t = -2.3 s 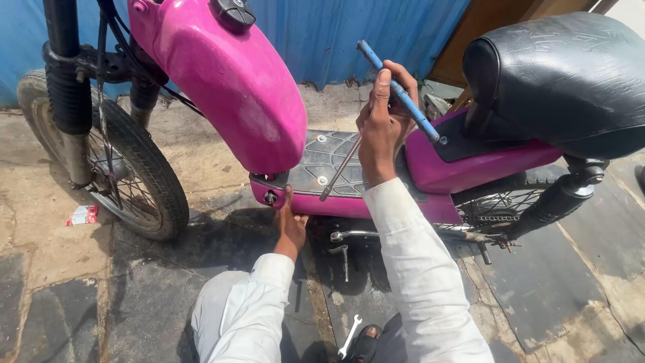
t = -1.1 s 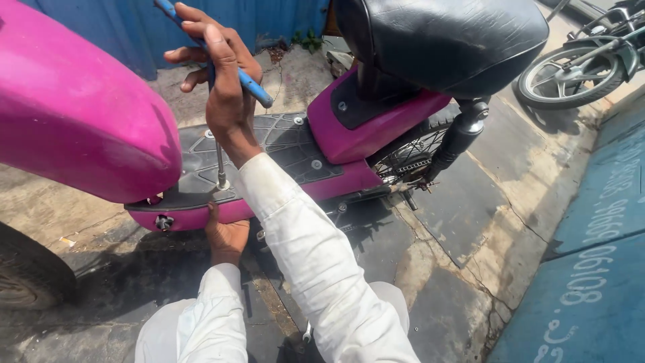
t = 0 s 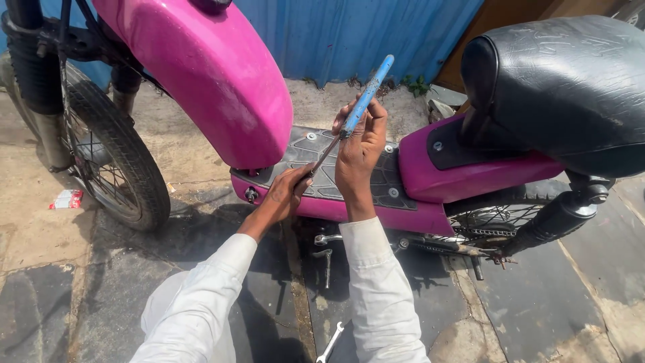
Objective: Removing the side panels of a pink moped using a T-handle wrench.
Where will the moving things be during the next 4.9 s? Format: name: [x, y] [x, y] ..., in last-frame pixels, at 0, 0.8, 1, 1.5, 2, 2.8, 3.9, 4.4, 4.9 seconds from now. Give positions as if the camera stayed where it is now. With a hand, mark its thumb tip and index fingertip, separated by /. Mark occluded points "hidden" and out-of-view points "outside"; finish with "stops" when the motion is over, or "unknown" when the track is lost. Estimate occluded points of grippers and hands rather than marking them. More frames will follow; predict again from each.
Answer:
blue T-handle socket wrench: [345, 131] [349, 109] [345, 107] [342, 117] [348, 104] [364, 105] [338, 105] [350, 109] [345, 111]
left hand: [311, 180]/[315, 161] [284, 212]/[289, 213] [289, 204]/[293, 203] [292, 188]/[304, 184] [293, 189]/[305, 186] [297, 188]/[307, 185] [292, 189]/[299, 186] [296, 187]/[302, 184] [295, 189]/[302, 179]
right hand: [360, 114]/[357, 97] [345, 108]/[351, 104] [342, 107]/[345, 104] [355, 107]/[339, 102] [345, 103]/[346, 96] [373, 103]/[350, 98] [337, 96]/[345, 83] [341, 96]/[350, 91] [346, 107]/[341, 89]

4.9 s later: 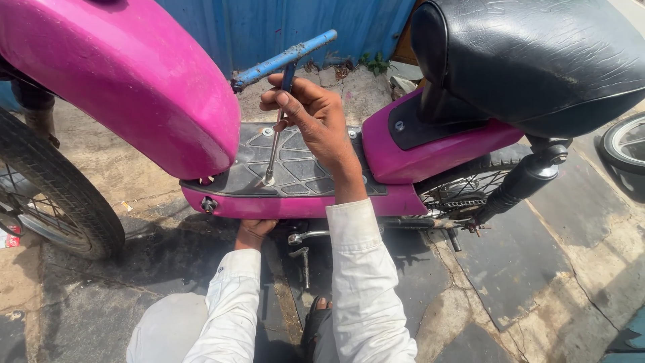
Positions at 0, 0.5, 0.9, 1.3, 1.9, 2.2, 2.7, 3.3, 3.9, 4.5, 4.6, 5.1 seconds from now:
blue T-handle socket wrench: [283, 101] [283, 98] [275, 102] [286, 96] [279, 99] [282, 99] [283, 97] [282, 105] [281, 98] [274, 94] stops
left hand: [258, 190]/[264, 179] [259, 194]/[267, 189] [256, 193]/[266, 189] [264, 201]/[269, 195] [257, 189]/[264, 186] stops
right hand: [282, 97]/[275, 78] [274, 94]/[282, 75] [276, 96]/[275, 74] [279, 89]/[288, 71] [277, 92]/[277, 70] [269, 94]/[285, 73] [284, 97]/[282, 74] [278, 93]/[287, 81] [271, 89]/[285, 74] [269, 92]/[269, 70] [261, 95]/[274, 77] [270, 96]/[268, 82]

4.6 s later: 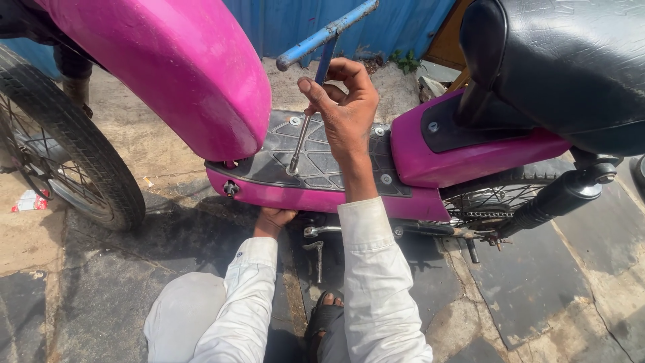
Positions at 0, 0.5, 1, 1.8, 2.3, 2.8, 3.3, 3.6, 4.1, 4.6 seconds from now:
right hand: [308, 81]/[322, 64] [316, 83]/[314, 69] [306, 79]/[320, 66] [323, 82]/[309, 66] [314, 82]/[319, 71] [322, 85]/[314, 68] [314, 81]/[320, 60] stops

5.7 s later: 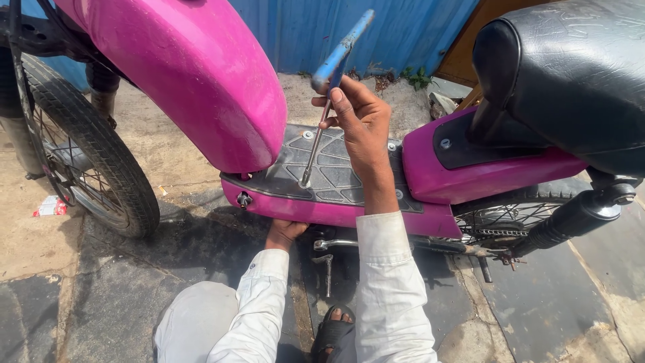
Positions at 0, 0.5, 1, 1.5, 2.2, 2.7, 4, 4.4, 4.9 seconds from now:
blue T-handle socket wrench: [329, 103] [338, 94] [342, 99] [338, 96] [350, 102] [360, 97] [331, 100] [328, 98] [362, 93]
right hand: [333, 93]/[329, 78] [335, 90]/[340, 77] [333, 91]/[345, 76] [328, 93]/[339, 79] [344, 90]/[345, 72] [342, 99]/[340, 76] [321, 99]/[327, 80] [326, 95]/[325, 79] [350, 89]/[355, 72]

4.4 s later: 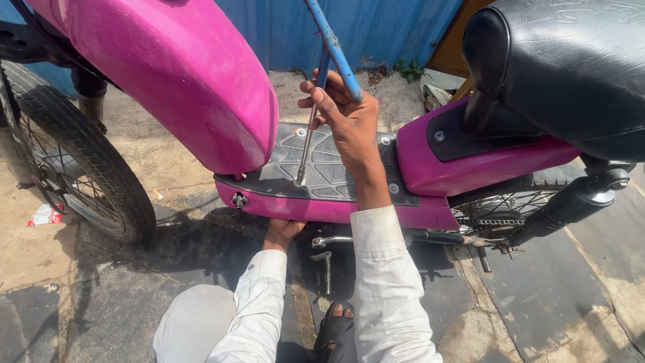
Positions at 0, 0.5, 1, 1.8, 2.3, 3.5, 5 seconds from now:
blue T-handle socket wrench: [316, 96] [351, 90] [481, 88] [453, 104] [374, 237] [294, 362] [294, 362]
silver bolt with washer: [299, 183] [299, 178] [295, 176] [300, 172] [298, 173] [331, 223] [354, 242]
left hand: [285, 188]/[293, 185] [290, 188]/[294, 184] [264, 217]/[271, 220] [305, 175]/[298, 168] [299, 170]/[295, 165] [336, 210]/[349, 207] [357, 225]/[372, 215]
right hand: [315, 92]/[314, 75] [339, 85]/[344, 68] [444, 73]/[453, 49] [406, 96]/[414, 70] [351, 233]/[354, 218] [319, 288]/[324, 289] [362, 251]/[358, 240]

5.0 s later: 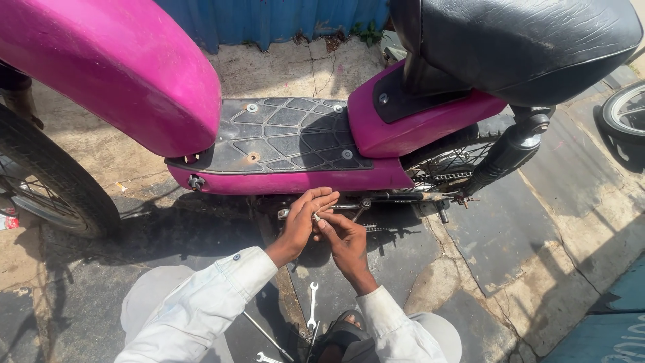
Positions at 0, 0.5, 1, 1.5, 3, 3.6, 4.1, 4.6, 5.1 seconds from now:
silver bolt with washer: [316, 217] [326, 220] [329, 220] [334, 210] [330, 216] stops
left hand: [314, 201]/[329, 190] [323, 208]/[334, 192] [328, 213]/[343, 198] [333, 215]/[333, 199] [327, 217]/[332, 207] stops
right hand: [321, 224]/[316, 214] [323, 227]/[327, 213] [328, 226]/[325, 214] [338, 216]/[339, 209] [340, 217]/[338, 220] [336, 219]/[342, 212] [337, 222]/[344, 214] [332, 228]/[343, 212] [341, 219]/[331, 226]

